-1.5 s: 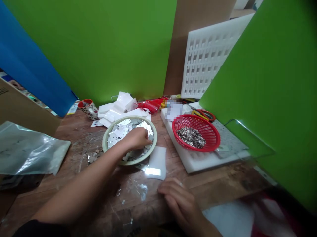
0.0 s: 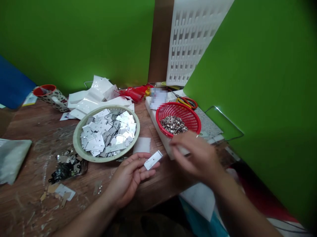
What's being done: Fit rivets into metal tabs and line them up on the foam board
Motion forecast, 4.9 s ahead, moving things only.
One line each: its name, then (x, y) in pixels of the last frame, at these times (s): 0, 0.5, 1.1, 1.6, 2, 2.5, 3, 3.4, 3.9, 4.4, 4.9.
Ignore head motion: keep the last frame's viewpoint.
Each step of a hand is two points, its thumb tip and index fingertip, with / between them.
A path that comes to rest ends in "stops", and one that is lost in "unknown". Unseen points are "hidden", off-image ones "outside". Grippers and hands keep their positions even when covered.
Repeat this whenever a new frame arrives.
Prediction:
silver metal tab: (153, 160) (153, 178) (144, 178) (145, 189) (143, 177) (140, 172) (143, 171) (145, 172) (147, 174) (154, 175) (150, 180)
left hand: (147, 159)/(150, 156) (141, 183)/(149, 179) (136, 183)/(145, 181) (143, 192)/(148, 195) (142, 179)/(143, 183) (140, 171)/(142, 175) (141, 170)/(146, 172) (144, 173)/(147, 178) (150, 176)/(147, 182) (154, 178)/(151, 181) (149, 179)/(145, 184)
right hand: (175, 144)/(169, 143) (163, 168)/(161, 168) (157, 190)/(147, 180) (150, 190)/(150, 191) (156, 165)/(155, 165) (159, 166)/(158, 166) (152, 171)/(151, 172) (150, 171)/(148, 167) (148, 172)/(150, 167) (155, 175)/(153, 176) (162, 166)/(157, 165)

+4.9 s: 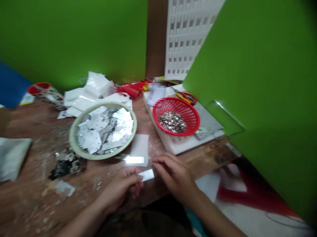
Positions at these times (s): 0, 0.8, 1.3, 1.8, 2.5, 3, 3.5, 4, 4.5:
silver metal tab: (146, 176) hidden hidden hidden (143, 164) (146, 158) (149, 155) stops
small dark metal clip: hidden hidden hidden (68, 170) (162, 161) (159, 165) (154, 160) (153, 158) (152, 158)
left hand: (144, 175)/(141, 180) (117, 197)/(119, 192) unknown
right hand: (157, 162)/(152, 161) (54, 173)/(53, 173) (53, 173)/(52, 174) (75, 167)/(69, 164) (170, 163)/(165, 159) (163, 163)/(165, 161) (156, 157)/(160, 157) (153, 158)/(157, 158) (156, 161)/(158, 167)

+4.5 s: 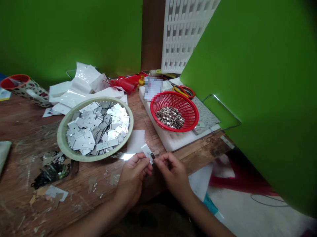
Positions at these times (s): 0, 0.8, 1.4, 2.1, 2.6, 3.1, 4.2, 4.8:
silver metal tab: (148, 154) (150, 155) (157, 175) (147, 178) (137, 173) (137, 172) (133, 175) (132, 172)
small dark metal clip: (153, 157) (152, 158) hidden hidden (137, 176) hidden hidden hidden
left hand: (150, 158)/(149, 159) (152, 160)/(152, 163) (156, 177)/(154, 180) (149, 182)/(147, 185) (139, 176)/(135, 181) (138, 176)/(135, 180) (134, 177)/(132, 179) (133, 175)/(131, 177)
right hand: (156, 159)/(158, 165) (154, 158)/(160, 162) (160, 171)/(157, 169) (150, 179)/(149, 178) (138, 173)/(138, 175) (137, 174)/(138, 175) (137, 175)/(136, 177) (136, 171)/(138, 173)

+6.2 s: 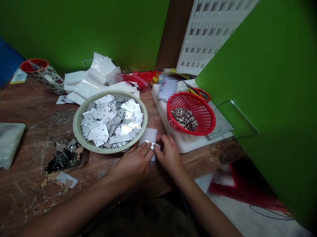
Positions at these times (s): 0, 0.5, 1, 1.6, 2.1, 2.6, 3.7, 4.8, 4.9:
silver metal tab: (153, 145) (151, 145) (152, 145) (164, 163) (222, 178) (229, 156) (233, 148) stops
small white foam board: (148, 142) (148, 142) (149, 144) (158, 165) (216, 175) (227, 152) (236, 148) (230, 148) (230, 148)
silver metal tab with clip: (143, 154) (143, 154) (146, 155) (159, 179) (211, 185) (218, 157) (224, 149) stops
left hand: (146, 162)/(154, 150) (139, 162)/(146, 155) (138, 155)/(140, 153) (138, 162)/(138, 164) (143, 169)/(144, 168) (163, 176)/(171, 171) (222, 164)/(227, 153) (219, 164)/(225, 152) (219, 164)/(225, 152)
right hand: (157, 145)/(156, 142) (155, 156)/(157, 161) (156, 157)/(157, 155) (171, 176)/(172, 175) (227, 193)/(231, 194) (229, 165)/(231, 167) (227, 162)/(223, 153) (237, 166)/(235, 161) (238, 166)/(235, 160)

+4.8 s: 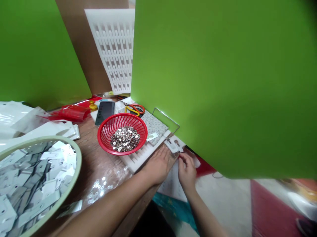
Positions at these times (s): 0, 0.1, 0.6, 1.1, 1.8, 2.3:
left hand: (170, 164)/(171, 150) (169, 164)/(171, 150) (167, 178)/(169, 158) (32, 225)/(44, 216) outside outside
right hand: (181, 158)/(180, 154) (182, 157)/(180, 152) (182, 159)/(179, 154) (89, 200)/(74, 203) outside outside

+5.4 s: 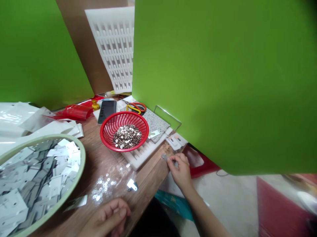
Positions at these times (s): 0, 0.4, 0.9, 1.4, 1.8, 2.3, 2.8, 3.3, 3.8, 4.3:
silver metal tab: (77, 203) (77, 203) (77, 203) (77, 203) (77, 203) (77, 203) (77, 203) (77, 203) (73, 209) (77, 211)
right hand: (169, 159)/(169, 162) (166, 161)/(166, 164) (167, 160)/(168, 161) (170, 166)/(167, 160) (168, 165)/(165, 161) (171, 163)/(168, 158) (164, 168)/(160, 163) (100, 198)/(97, 203) (80, 207)/(79, 199) (84, 207)/(81, 206)

